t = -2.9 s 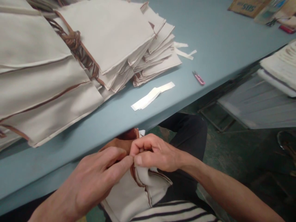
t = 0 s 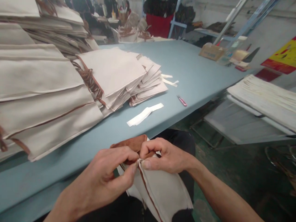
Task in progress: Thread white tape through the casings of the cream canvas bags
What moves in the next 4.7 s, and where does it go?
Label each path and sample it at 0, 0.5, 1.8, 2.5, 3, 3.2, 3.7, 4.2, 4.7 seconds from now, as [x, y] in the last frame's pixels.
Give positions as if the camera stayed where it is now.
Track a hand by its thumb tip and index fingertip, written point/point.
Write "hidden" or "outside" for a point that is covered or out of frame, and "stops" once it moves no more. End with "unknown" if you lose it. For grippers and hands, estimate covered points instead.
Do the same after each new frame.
cream canvas bag with brown lining: [150, 179] [142, 177] [140, 189] [138, 188] [136, 189] [137, 189] [130, 192] [132, 192] [134, 192]
left hand: [134, 160]/[138, 171] [135, 162]/[133, 177] [129, 167]/[125, 179] [130, 170]/[132, 186] [128, 170]/[131, 184] [129, 173]/[132, 188] [130, 174]/[122, 184] [121, 174]/[123, 182] [118, 178]/[121, 189]
right hand: [136, 172]/[146, 167] [133, 180]/[146, 165] [133, 167]/[138, 170] [140, 166]/[138, 171] [137, 167]/[138, 173] [139, 168]/[138, 175] [132, 172]/[132, 176] [127, 173]/[131, 174] [133, 178]/[129, 179]

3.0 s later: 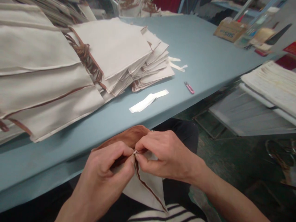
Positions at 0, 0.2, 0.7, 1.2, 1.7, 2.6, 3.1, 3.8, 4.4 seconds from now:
cream canvas bag with brown lining: [139, 173] [139, 173] [132, 175] [134, 175] [136, 175] [139, 172] [135, 175] [121, 173] [130, 174]
left hand: [130, 155]/[133, 168] [131, 157]/[134, 171] [132, 158]/[124, 167] [123, 158]/[125, 166] [120, 161]/[123, 171] [128, 163]/[129, 157] [128, 170]/[127, 178] [126, 179]/[117, 196] [131, 172]/[126, 192]
right hand: [140, 152]/[140, 158] [142, 153]/[140, 160] [134, 157]/[134, 160] [129, 157]/[133, 158] [135, 162]/[131, 163] [139, 161]/[141, 164] [138, 165]/[140, 175] [122, 184]/[145, 183] [123, 181]/[152, 180]

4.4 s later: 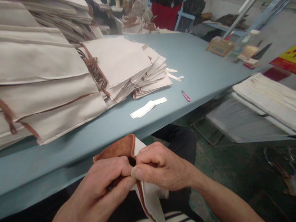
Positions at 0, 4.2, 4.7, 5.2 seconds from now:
left hand: [135, 171]/[130, 190] [60, 80]/[55, 86] [69, 106]/[76, 101] [82, 111]/[87, 105]
right hand: [128, 178]/[154, 178] [62, 157]/[48, 151] unknown

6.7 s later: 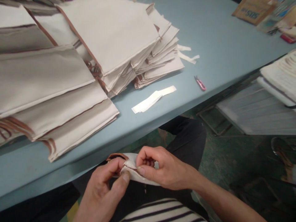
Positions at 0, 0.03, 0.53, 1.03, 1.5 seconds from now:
cream canvas bag with brown lining: [131, 168] [131, 168] [131, 164] [127, 162] [128, 161]
left hand: [130, 170]/[131, 183] [131, 170]/[132, 183] [140, 167]/[148, 177] [126, 167]/[134, 176] [131, 160]/[140, 168]
right hand: [135, 174]/[140, 173] [137, 173]/[140, 173] [136, 161]/[143, 165] [136, 167]/[135, 163] [137, 166]/[135, 162]

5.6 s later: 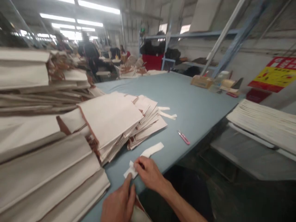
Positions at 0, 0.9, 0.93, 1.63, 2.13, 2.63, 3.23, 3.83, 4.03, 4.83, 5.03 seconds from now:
cream canvas bag with brown lining: [138, 213] [138, 213] [138, 213] [138, 213] [138, 213] [138, 213] [138, 213] outside outside outside outside
white tape strip: [144, 157] [142, 161] [142, 161] [142, 162] [166, 134] [196, 101] [146, 193] outside outside outside outside
bundle of white tape strips: [143, 160] [140, 164] [140, 164] [140, 167] [140, 166] [139, 161] [138, 166] stops
left hand: [130, 191]/[132, 180] [133, 193]/[133, 174] [133, 193]/[133, 173] [133, 194]/[134, 180] [131, 194]/[133, 180] [130, 194]/[132, 179] outside outside outside outside outside
right hand: [135, 168]/[134, 173] [135, 167]/[139, 176] [135, 167]/[140, 176] [150, 147]/[152, 157] [178, 117]/[181, 124] [195, 97]/[195, 103] [146, 192]/[145, 200] outside outside/[174, 214] outside outside

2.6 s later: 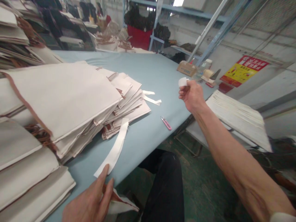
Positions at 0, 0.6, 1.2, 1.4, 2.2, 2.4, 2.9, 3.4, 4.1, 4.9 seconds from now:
cream canvas bag with brown lining: [118, 207] [118, 207] outside outside outside outside outside outside outside outside
white tape strip: [184, 82] [106, 220] outside outside outside outside outside outside outside outside
bundle of white tape strips: [116, 150] [114, 156] stops
left hand: [104, 185]/[108, 169] outside outside outside outside outside outside outside outside outside

